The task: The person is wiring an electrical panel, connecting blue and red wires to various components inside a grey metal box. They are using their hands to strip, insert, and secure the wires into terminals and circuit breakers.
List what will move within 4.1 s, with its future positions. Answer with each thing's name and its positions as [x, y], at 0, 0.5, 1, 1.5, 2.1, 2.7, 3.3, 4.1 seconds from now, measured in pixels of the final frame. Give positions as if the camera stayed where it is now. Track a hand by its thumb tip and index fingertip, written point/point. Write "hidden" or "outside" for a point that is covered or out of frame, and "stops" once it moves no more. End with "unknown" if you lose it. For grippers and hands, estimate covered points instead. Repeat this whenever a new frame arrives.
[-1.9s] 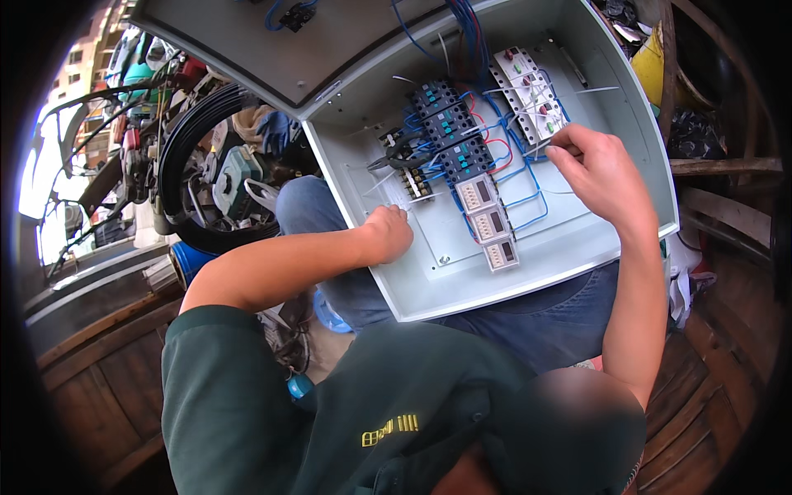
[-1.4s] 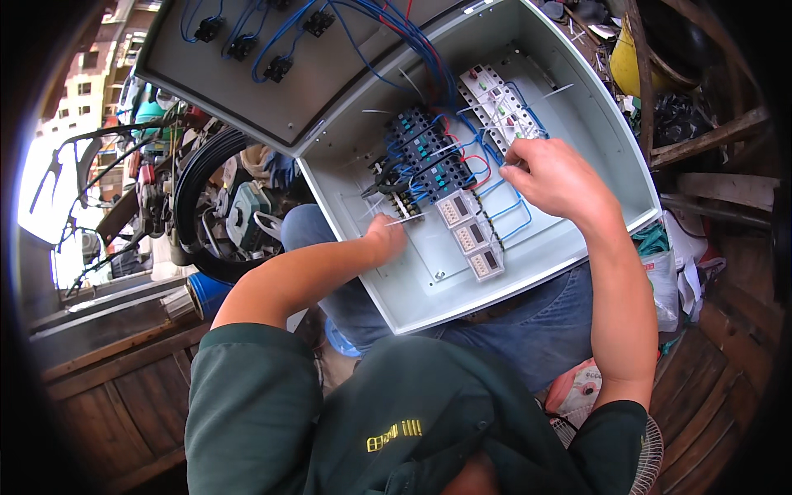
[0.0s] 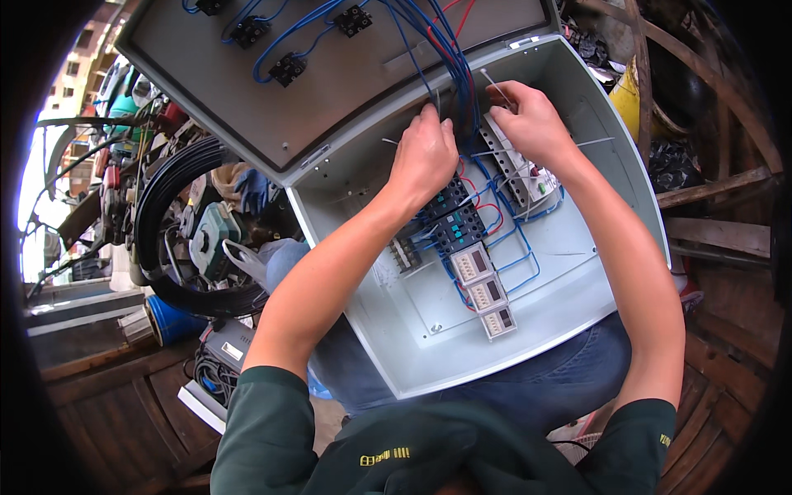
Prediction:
white plastic cable tie: [495, 85] [441, 98] hidden hidden hidden hidden hidden [472, 130]
left hand: [447, 122]/[433, 119] [434, 104]/[427, 103] [445, 114]/[442, 113] [454, 113]/[456, 112] [467, 106]/[458, 117] [451, 137]/[452, 127] [445, 130]/[437, 123] [456, 132]/[442, 130]
right hand: [496, 106]/[487, 89] [437, 103]/[437, 100] [458, 103]/[462, 107] [453, 104]/[457, 107] [468, 128]/[465, 129] [466, 141]/[474, 141] [475, 164]/[478, 157] [471, 146]/[473, 150]

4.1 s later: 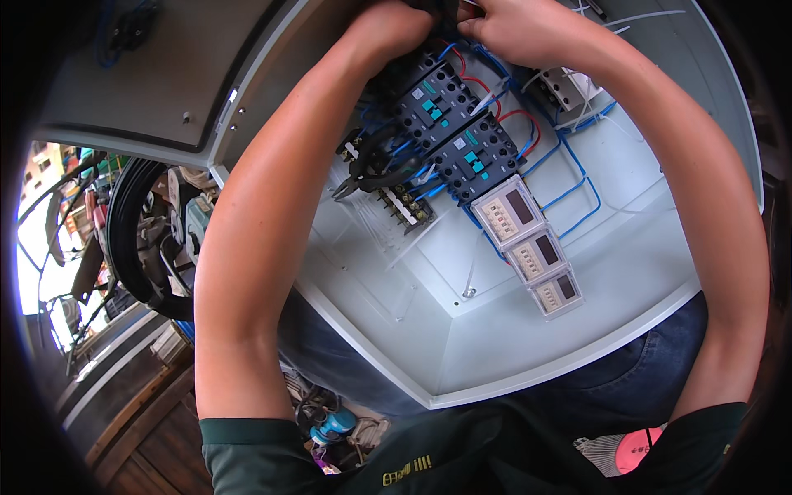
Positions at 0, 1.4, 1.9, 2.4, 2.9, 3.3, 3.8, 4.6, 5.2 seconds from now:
white plastic cable tie: [470, 5] outside outside outside outside outside hidden hidden hidden
left hand: [447, 16]/[426, 21] [452, 14]/[433, 11] [449, 14]/[432, 19] [457, 25]/[437, 21] [456, 27]/[436, 23] [434, 24]/[424, 22] [437, 24]/[426, 24] [433, 24]/[420, 26] [443, 26]/[433, 25]
right hand: [475, 27]/[479, 35] outside [434, 1]/outside outside outside outside/[421, 2] outside/[431, 5] outside outside

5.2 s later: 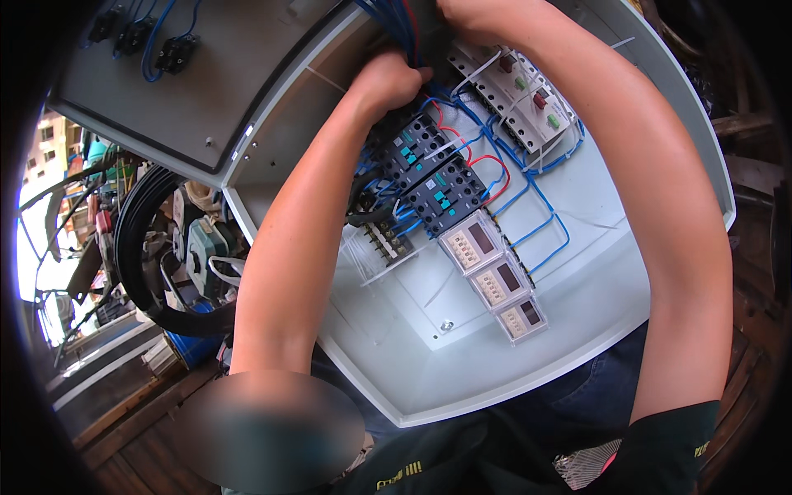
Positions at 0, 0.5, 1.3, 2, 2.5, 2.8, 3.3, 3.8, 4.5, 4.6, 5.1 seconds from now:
white plastic cable tie: hidden hidden hidden [371, 51] [377, 44] [385, 44] [383, 43] [388, 44] [430, 101] [432, 91] [437, 102]
left hand: [428, 77]/[420, 75] [405, 85]/[399, 76] [414, 80]/[404, 70] [425, 74]/[428, 75] [426, 75]/[425, 73] [429, 75]/[429, 74] [428, 74]/[427, 76] [431, 78]/[433, 76] [430, 73]/[435, 78] [432, 73]/[436, 78] [443, 78]/[434, 80]
right hand: [471, 38]/[476, 37] [436, 65]/[437, 61] [433, 41]/[427, 37] [457, 76]/[445, 69] [470, 45]/[456, 43] [481, 54]/[459, 52] [475, 57]/[452, 54] [471, 64]/[448, 55] [449, 85]/[444, 86] [450, 86]/[447, 84] [453, 87]/[451, 90]

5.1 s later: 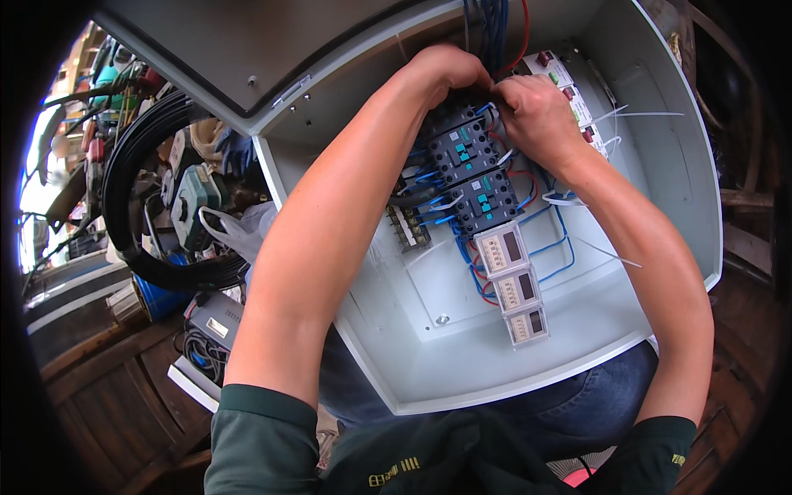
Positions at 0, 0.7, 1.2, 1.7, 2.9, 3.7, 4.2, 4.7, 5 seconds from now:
white plastic cable tie: [486, 108] [489, 122] [526, 91] [508, 84] [504, 89] [498, 81] [488, 71] [517, 69] [514, 81]
left hand: [498, 88]/[485, 86] [487, 91]/[471, 82] [520, 61]/[530, 53] [482, 71]/[471, 65] [501, 98]/[495, 88] [480, 94]/[472, 90] [493, 98]/[479, 102] [483, 82]/[480, 72] [471, 75]/[465, 67]
right hand: [508, 99]/[506, 101] [505, 136]/[506, 131] [530, 120]/[524, 111] [558, 121]/[547, 117] [548, 111]/[538, 108] [520, 112]/[517, 118] [511, 129]/[509, 130] [527, 110]/[533, 111] [531, 126]/[537, 126]

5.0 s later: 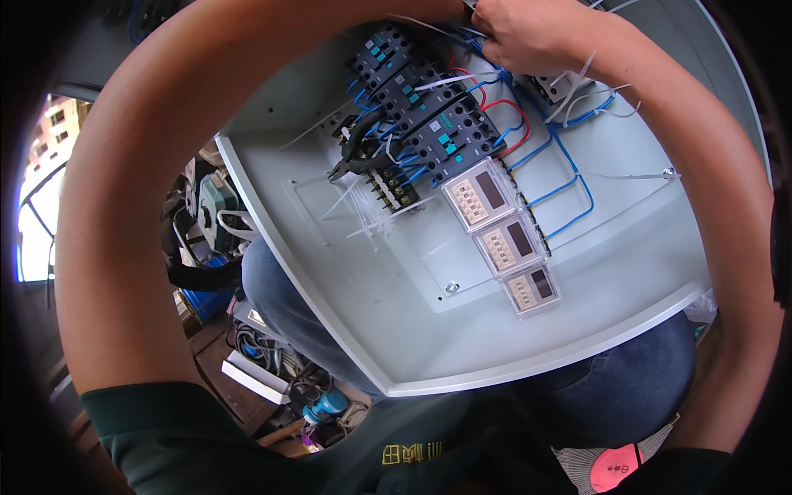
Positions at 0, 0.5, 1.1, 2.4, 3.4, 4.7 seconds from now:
white plastic cable tie: [470, 7] [437, 7] outside outside outside hidden
white plastic cable tie: hidden hidden hidden hidden [342, 221] outside
left hand: [429, 16]/[423, 9] [447, 19]/[448, 18] outside [362, 234]/[363, 232] [319, 198]/[326, 186] outside
right hand: [499, 49]/[512, 49] [499, 33]/[512, 39] outside outside outside outside

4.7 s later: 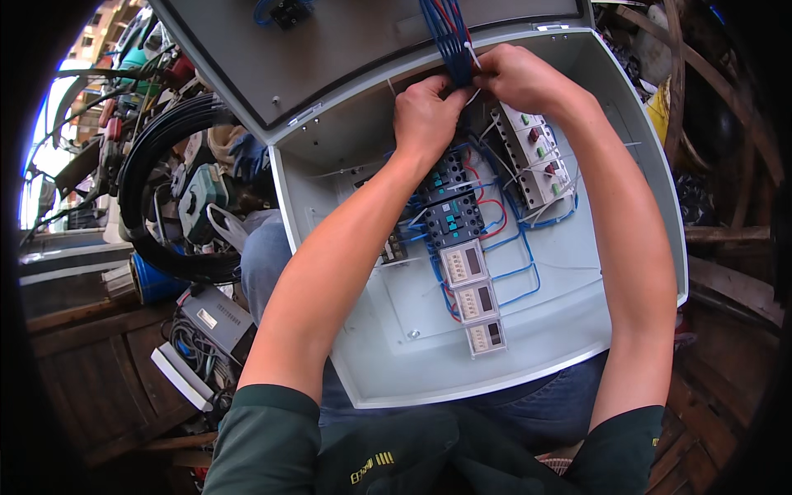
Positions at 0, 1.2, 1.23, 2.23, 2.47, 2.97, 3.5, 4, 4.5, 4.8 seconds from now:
white plastic cable tie: [473, 57] [506, 50] [506, 50] [454, 100] [454, 113] [465, 102] [452, 92] [479, 98] stops
left hand: [469, 89]/[459, 85] [435, 104]/[431, 110] [437, 104]/[432, 110] [445, 95]/[431, 96] [450, 103]/[436, 103] [455, 110]/[453, 100] [437, 103]/[440, 95] [467, 108]/[464, 101] stops
right hand: [482, 82]/[475, 79] [476, 62]/[475, 69] [476, 62]/[475, 70] [471, 64]/[472, 68] [480, 67]/[484, 71] [496, 88]/[488, 77] [496, 97]/[488, 86] [493, 99]/[486, 90] [494, 96]/[487, 88] [492, 93]/[485, 85]

